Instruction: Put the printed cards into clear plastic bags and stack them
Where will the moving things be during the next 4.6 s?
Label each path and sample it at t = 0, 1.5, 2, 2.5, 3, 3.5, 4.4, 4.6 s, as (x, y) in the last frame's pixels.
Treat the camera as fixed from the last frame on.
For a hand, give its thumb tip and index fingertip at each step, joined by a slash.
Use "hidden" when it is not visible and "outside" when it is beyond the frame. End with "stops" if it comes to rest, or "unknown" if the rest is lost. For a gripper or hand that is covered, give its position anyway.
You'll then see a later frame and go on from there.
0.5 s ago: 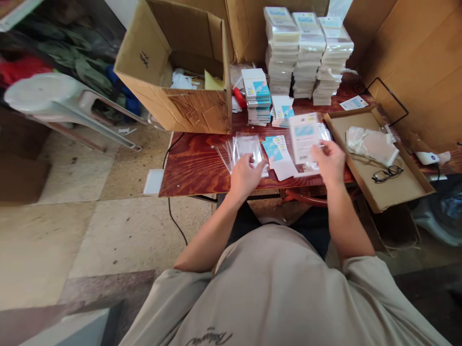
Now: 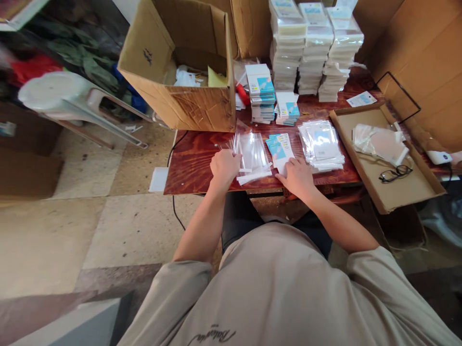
white and blue printed card: (282, 154) (282, 176) (278, 170) (264, 161) (259, 164) (261, 163) (268, 152) (308, 137)
clear plastic bag: (235, 149) (245, 145) (235, 153) (246, 146) (247, 153) (255, 157) (268, 153) (308, 139)
left hand: (242, 155)/(238, 160) (262, 153)/(259, 159) (258, 153)/(254, 159) (255, 155)/(253, 157) (262, 162)/(260, 163) (252, 159)/(257, 165) (282, 178)/(278, 184) (281, 167)/(274, 171)
right hand: (277, 175)/(285, 170) (298, 172)/(300, 182) (294, 168)/(296, 176) (287, 166)/(294, 174) (284, 164)/(287, 173) (287, 164)/(288, 172) (280, 175)/(284, 180) (318, 152)/(318, 150)

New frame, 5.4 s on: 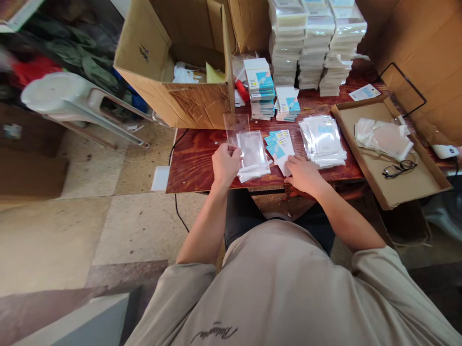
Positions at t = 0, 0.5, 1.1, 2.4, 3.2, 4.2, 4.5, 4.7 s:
white and blue printed card: (284, 152) (293, 144) (263, 158) hidden (323, 137) stops
clear plastic bag: (238, 136) (235, 142) (238, 140) hidden (323, 138) stops
white and blue printed card: hidden hidden hidden (286, 152) (281, 157) (279, 186) (281, 180) (278, 177)
clear plastic bag: hidden hidden hidden (253, 154) (268, 179) (250, 170) stops
left hand: (241, 150)/(239, 151) (246, 142)/(245, 151) (256, 147)/(255, 150) (267, 173)/(265, 176) (268, 186)/(264, 194) (254, 156)/(260, 160) (262, 162)/(265, 166) (270, 169)/(271, 172)
right hand: (285, 177)/(286, 171) (310, 155)/(305, 157) (283, 160)/(285, 164) unknown

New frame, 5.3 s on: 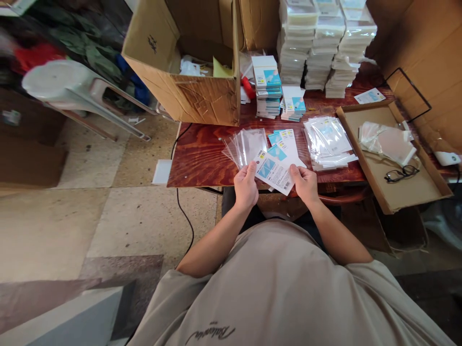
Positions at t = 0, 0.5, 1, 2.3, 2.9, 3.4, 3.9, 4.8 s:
white and blue printed card: (275, 173) (274, 169) (274, 167) (268, 154) (273, 161) (278, 159) (330, 138) (328, 137)
clear plastic bag: (247, 157) (246, 156) (253, 157) (266, 155) (273, 163) (278, 161) (330, 139) (328, 138)
clear plastic bag: hidden hidden hidden hidden hidden hidden (243, 147) (229, 125)
left hand: (255, 158)/(259, 163) (254, 157)/(258, 164) (259, 160)/(263, 164) (281, 178)/(276, 185) (282, 174)/(279, 183) (280, 171)/(282, 176) (255, 155)/(241, 150) (238, 144)/(237, 143)
right hand: (290, 166)/(291, 178) (291, 173)/(287, 167) (294, 167)/(298, 174) (286, 169)/(290, 177) (286, 170)/(287, 175) (294, 162)/(290, 171) (346, 146)/(351, 152) (293, 171)/(291, 171)

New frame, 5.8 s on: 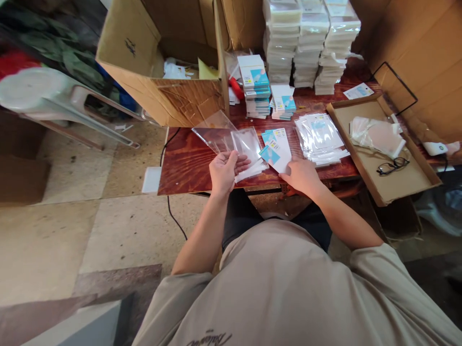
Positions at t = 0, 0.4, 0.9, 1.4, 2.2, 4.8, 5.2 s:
white and blue printed card: (275, 160) (275, 163) (287, 150) (277, 168) (251, 161) (319, 138) (319, 138)
clear plastic bag: (220, 137) (221, 142) (225, 139) (230, 146) (251, 160) (319, 139) (319, 139)
left hand: (239, 148)/(235, 155) (240, 151)/(235, 157) (249, 148)/(248, 154) (258, 152)/(260, 160) (275, 173)/(274, 171) (239, 160)/(236, 160) (236, 153)/(235, 160)
right hand: (282, 173)/(290, 169) (285, 167)/(287, 160) (303, 156)/(301, 166) (295, 166)/(295, 173) (273, 173)/(278, 173) unknown

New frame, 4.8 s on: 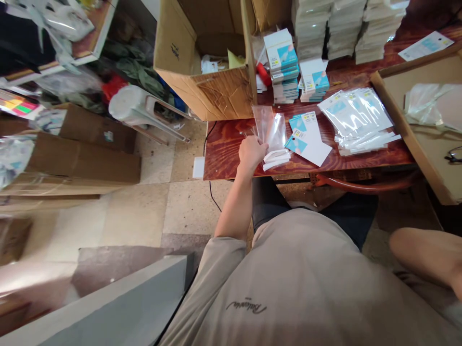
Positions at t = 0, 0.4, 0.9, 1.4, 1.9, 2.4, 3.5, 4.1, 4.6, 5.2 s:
white and blue printed card: (309, 147) (307, 145) (307, 137) (296, 165) (287, 150) (272, 139) (300, 134) (344, 102) (358, 113) (358, 113)
clear plastic bag: (263, 127) (264, 124) (258, 115) (255, 115) (252, 120) (255, 126) (300, 136) (344, 107) (358, 115) (358, 115)
clear plastic bag: hidden hidden hidden hidden hidden hidden hidden hidden (272, 136) (259, 122)
left hand: (267, 147)/(263, 147) (264, 139)/(262, 147) (265, 131)/(264, 135) (263, 128)/(267, 135) (263, 131)/(269, 138) (272, 137)/(275, 143) (310, 156)/(297, 148) (300, 147)/(294, 144) (274, 145)/(265, 143) (259, 132)/(261, 139)

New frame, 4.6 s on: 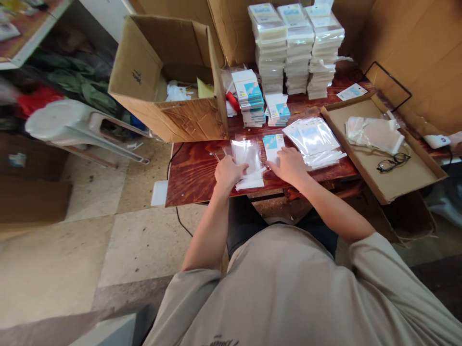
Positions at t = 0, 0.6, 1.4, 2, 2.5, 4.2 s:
white and blue printed card: (274, 148) (270, 147) (275, 184) (279, 181) (323, 144) (301, 164)
clear plastic bag: (244, 158) (230, 146) (235, 140) (239, 146) (239, 143) hidden
left hand: (247, 165)/(238, 164) (231, 154)/(233, 161) (246, 151)/(243, 153) (252, 154)/(249, 158) (251, 154)/(244, 150) unknown
right hand: (271, 161)/(279, 158) (285, 153)/(285, 153) (293, 175)/(295, 183) (296, 172)/(297, 179) (342, 145)/(339, 151) (317, 172)/(311, 177)

